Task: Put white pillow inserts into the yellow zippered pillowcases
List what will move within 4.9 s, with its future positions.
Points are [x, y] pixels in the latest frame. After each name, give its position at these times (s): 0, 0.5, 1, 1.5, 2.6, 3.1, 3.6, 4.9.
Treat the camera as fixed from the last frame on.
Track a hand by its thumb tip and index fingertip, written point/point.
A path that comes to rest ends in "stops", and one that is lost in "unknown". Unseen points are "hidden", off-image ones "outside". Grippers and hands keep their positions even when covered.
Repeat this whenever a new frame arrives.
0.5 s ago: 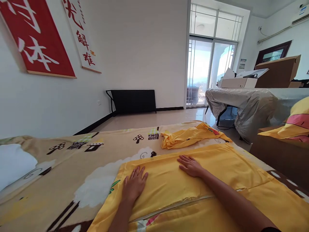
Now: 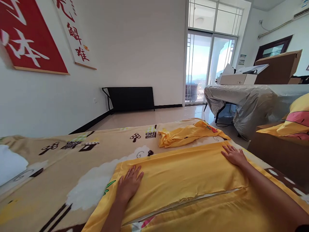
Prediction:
left hand: [140, 174]/[139, 167] [168, 180]/[169, 169] [164, 181]/[163, 170] [165, 180]/[162, 169] unknown
right hand: [223, 151]/[224, 145] [177, 184]/[174, 172] [230, 170]/[227, 160] unknown

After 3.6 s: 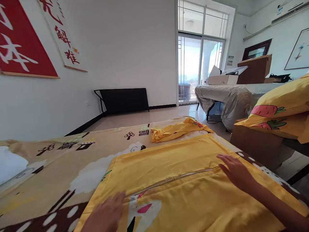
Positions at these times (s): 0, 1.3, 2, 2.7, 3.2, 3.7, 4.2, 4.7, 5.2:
yellow zippered pillowcase with rabbit print: [179, 184] [179, 184] [179, 184] [179, 184] [179, 184] [178, 187] [175, 186] stops
right hand: [221, 166]/[217, 160] [151, 167]/[154, 159] [218, 153]/[217, 147] [175, 205]/[165, 192] [181, 186]/[182, 189] [182, 188]/[182, 190] [183, 200]/[183, 199] [182, 213]/[183, 208] [180, 225]/[184, 217]

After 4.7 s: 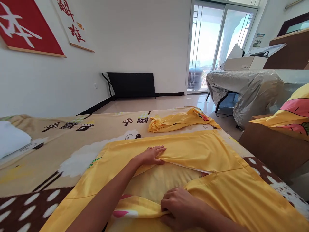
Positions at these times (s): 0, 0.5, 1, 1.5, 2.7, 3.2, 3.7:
white pillow insert: [12, 138] [12, 138] [12, 138] [12, 138] [12, 138] outside hidden
left hand: [164, 163]/[166, 149] [161, 156]/[159, 154] [160, 152]/[161, 152] [161, 156]/[160, 150] outside outside unknown
right hand: [163, 224]/[165, 218] outside/[165, 228] outside outside [167, 208]/[161, 189] unknown

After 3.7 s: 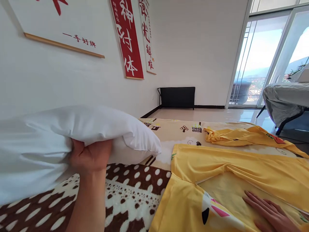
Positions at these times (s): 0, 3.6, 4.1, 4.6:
yellow zippered pillowcase with rabbit print: [234, 197] [240, 199] [263, 198] [263, 198]
white pillow insert: [68, 142] hidden outside [244, 151]
left hand: [71, 135]/[77, 119] [262, 189]/[263, 182] [273, 177]/[268, 173] [221, 159]/[216, 151]

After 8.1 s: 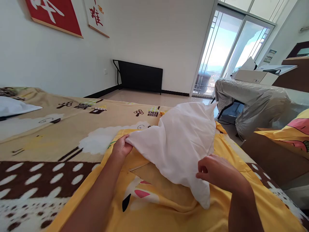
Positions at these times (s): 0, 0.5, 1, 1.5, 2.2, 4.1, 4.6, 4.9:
white pillow insert: [182, 143] [180, 141] [180, 139] [179, 139] [183, 140] [183, 136] stops
left hand: [130, 135]/[130, 131] [130, 135]/[129, 132] [129, 136]/[129, 132] [129, 135]/[130, 130] [130, 134]/[130, 129] [178, 160]/[181, 151] [170, 173]/[172, 172] unknown
right hand: [201, 175]/[203, 176] [191, 166]/[186, 159] [200, 178]/[179, 158] [202, 167]/[185, 155] [203, 170]/[198, 169] [210, 147]/[206, 149] [173, 150]/[170, 155] [172, 150]/[170, 155]

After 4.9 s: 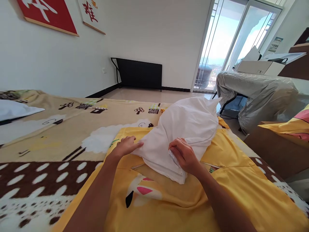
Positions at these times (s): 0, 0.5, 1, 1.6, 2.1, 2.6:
white pillow insert: [184, 133] [189, 130] [194, 128] [197, 126] [203, 128] [206, 129]
right hand: [172, 148]/[170, 152] [178, 145]/[174, 149] [179, 143]/[175, 146] [206, 128]/[202, 130] [234, 122]/[229, 123] [240, 122]/[235, 123]

